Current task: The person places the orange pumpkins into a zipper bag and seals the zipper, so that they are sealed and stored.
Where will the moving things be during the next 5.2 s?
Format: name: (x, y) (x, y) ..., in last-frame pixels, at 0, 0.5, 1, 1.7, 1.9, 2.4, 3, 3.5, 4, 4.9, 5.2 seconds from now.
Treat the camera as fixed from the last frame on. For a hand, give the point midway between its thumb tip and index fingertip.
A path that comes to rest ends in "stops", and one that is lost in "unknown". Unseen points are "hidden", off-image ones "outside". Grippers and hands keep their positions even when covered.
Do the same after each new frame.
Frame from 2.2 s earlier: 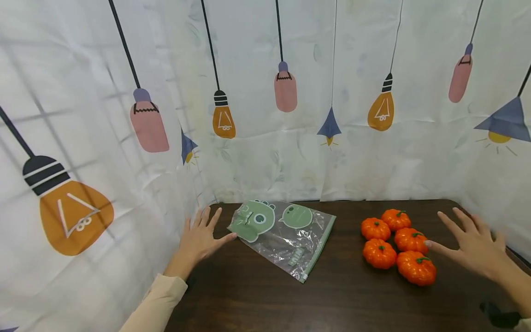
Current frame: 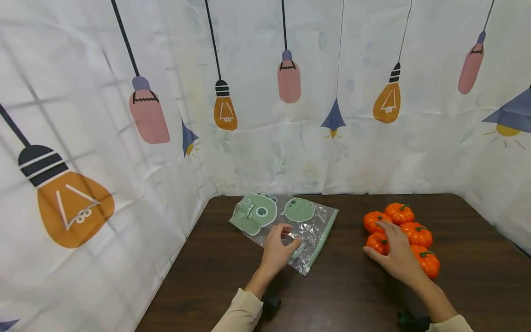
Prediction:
small orange pumpkin: (379, 244) (377, 245) (369, 248) (367, 249) (366, 249) (365, 249) (360, 241) (353, 229) (343, 225) (336, 228) (336, 230)
left hand: (290, 236) (300, 252) (303, 263) (301, 263) (302, 263) (297, 266) (296, 266) (291, 257) (293, 251) (298, 248) (298, 246)
right hand: (364, 237) (363, 242) (358, 247) (357, 250) (357, 250) (356, 248) (351, 241) (344, 229) (335, 224) (327, 227) (325, 229)

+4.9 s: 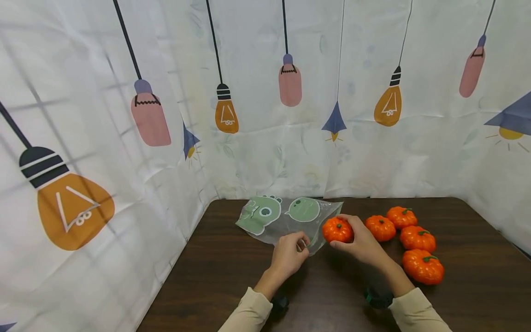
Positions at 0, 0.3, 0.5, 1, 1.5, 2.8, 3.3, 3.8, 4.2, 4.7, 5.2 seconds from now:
small orange pumpkin: (338, 231) (337, 233) (336, 235) (332, 241) (332, 242) (327, 235) (329, 235) (327, 237) (324, 235) (314, 231) (311, 233)
right hand: (328, 231) (327, 233) (326, 234) (323, 240) (324, 242) (323, 236) (327, 237) (326, 240) (327, 241) (320, 241) (333, 233)

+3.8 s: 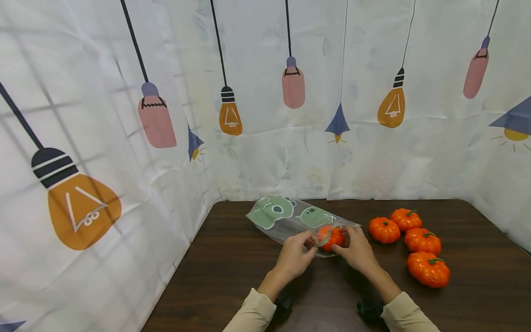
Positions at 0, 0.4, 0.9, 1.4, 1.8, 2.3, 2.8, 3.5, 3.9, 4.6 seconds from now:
small orange pumpkin: (331, 238) (328, 236) (318, 233) stops
left hand: (310, 250) (310, 250) (310, 249) (309, 248) (303, 248) (298, 248) (298, 247) (303, 248) stops
right hand: (330, 241) (331, 242) (324, 243) (337, 234) (347, 228) (354, 224) (370, 218) (406, 215) (422, 223) (433, 251)

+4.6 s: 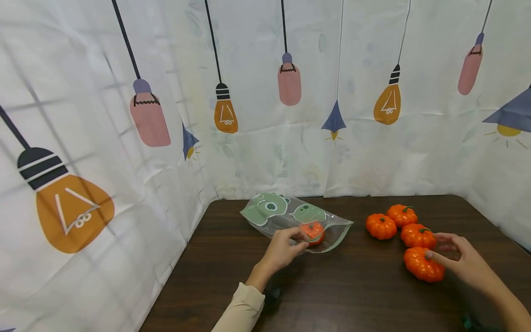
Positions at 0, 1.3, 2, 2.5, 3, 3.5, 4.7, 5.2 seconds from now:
larger orange pumpkin: (424, 264) (423, 264) (414, 255) (395, 234) (375, 221) (367, 220) (349, 235) (339, 240)
right hand: (429, 247) (424, 265) (414, 256) (394, 232) (374, 220) (364, 218) (345, 234) (336, 238)

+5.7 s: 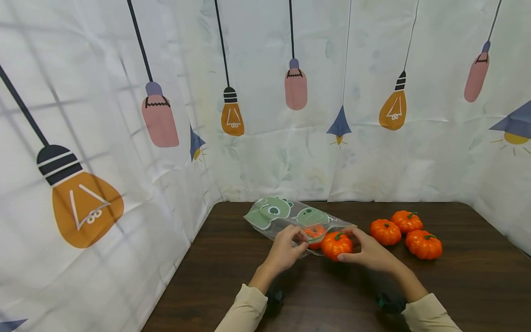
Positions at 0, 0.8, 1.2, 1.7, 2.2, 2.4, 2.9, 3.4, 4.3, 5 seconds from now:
larger orange pumpkin: (337, 246) (329, 247) (330, 246) (333, 245) (330, 243) (328, 243) (328, 241) (327, 240) (317, 235) (318, 238)
left hand: (300, 246) (302, 246) (304, 251) (304, 254) stops
right hand: (334, 245) (325, 248) (326, 246) (327, 245) (326, 244) (324, 245) (328, 247) (329, 249) (321, 252) (338, 240)

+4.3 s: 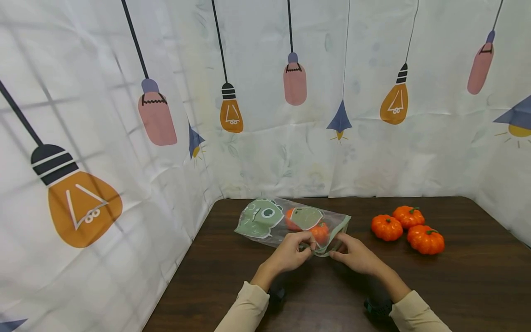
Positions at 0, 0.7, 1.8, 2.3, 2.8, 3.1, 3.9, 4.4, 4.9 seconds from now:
clear zipper bag with green cartoon print: (292, 225) (294, 225) (301, 226) stops
small orange pumpkin: (387, 228) (387, 228) (387, 228) (384, 226) (382, 231) (381, 233) (380, 233) (380, 235) (379, 238)
left hand: (305, 253) (303, 253) (300, 254) (299, 255) (295, 252) (293, 250) (289, 260) stops
right hand: (322, 249) (339, 236) (379, 218) (375, 225) (374, 230) (375, 231) (372, 232) (371, 234) (372, 237)

